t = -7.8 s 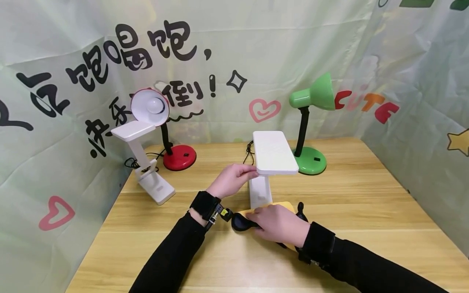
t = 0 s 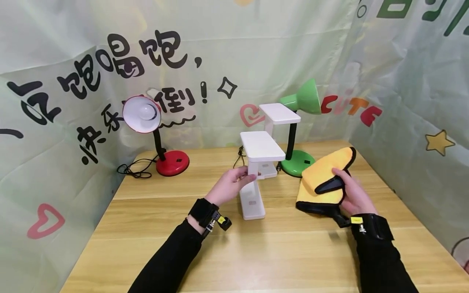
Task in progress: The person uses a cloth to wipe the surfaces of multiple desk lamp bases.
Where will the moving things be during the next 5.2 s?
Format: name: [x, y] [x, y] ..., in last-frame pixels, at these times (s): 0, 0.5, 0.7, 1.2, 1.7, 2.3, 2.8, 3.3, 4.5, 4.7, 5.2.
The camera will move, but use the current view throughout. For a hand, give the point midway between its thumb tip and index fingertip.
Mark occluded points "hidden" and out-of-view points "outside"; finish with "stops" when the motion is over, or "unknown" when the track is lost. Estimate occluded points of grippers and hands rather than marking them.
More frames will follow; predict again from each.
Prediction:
yellow cloth with black trim: [324, 183] [277, 196] [264, 202] [259, 201] [265, 194] [257, 204] [257, 205] [264, 189] [265, 194] [264, 189] [259, 203]
right hand: [339, 170] [278, 197] [265, 210] [252, 211] [247, 195] [249, 215] [253, 217] [250, 192] [251, 201] [248, 191] [253, 211]

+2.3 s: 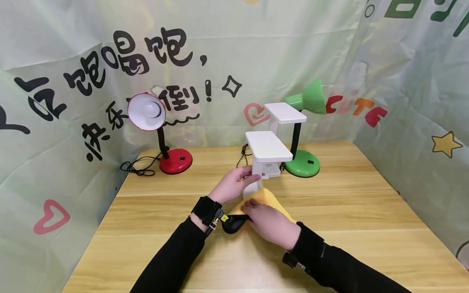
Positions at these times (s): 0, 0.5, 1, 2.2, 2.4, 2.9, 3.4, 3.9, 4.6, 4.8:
yellow cloth with black trim: [261, 203] [261, 204] [268, 188] [269, 194] [268, 188] [263, 203] [265, 206] [268, 188] [266, 211] [266, 206]
right hand: [253, 214] [257, 216] [254, 192] [255, 200] [252, 191] [257, 210] [257, 213] [253, 189] [260, 220] [258, 213]

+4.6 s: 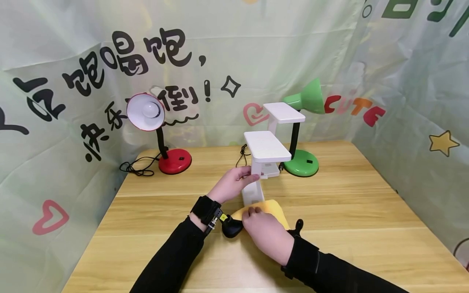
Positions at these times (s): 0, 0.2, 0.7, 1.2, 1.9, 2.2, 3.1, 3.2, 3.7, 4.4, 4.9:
yellow cloth with black trim: [265, 211] [265, 206] [268, 187] [265, 204] [268, 195] [268, 189] [268, 202] [269, 195] [268, 188] [259, 212] [287, 203]
right hand: [259, 219] [257, 213] [252, 190] [258, 213] [254, 201] [252, 191] [256, 207] [254, 201] [252, 189] [266, 221] [289, 183]

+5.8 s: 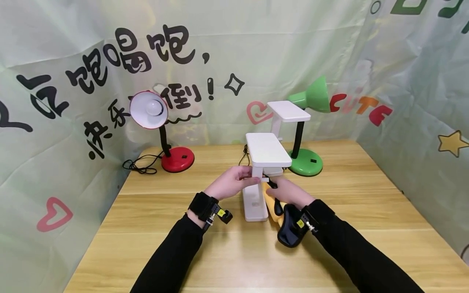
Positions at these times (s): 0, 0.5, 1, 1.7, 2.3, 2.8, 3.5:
yellow cloth with black trim: [283, 213] [292, 241] [278, 207] [290, 223] [284, 216] [278, 206] [296, 237]
right hand: [274, 186] [282, 215] [276, 183] [277, 201] [278, 195] [274, 176] [279, 211]

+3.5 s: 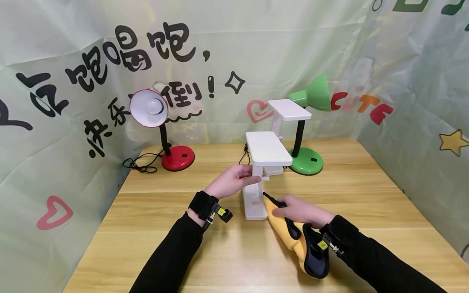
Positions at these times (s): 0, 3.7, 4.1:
white folding desk lamp: [258, 171] [257, 180] [257, 180]

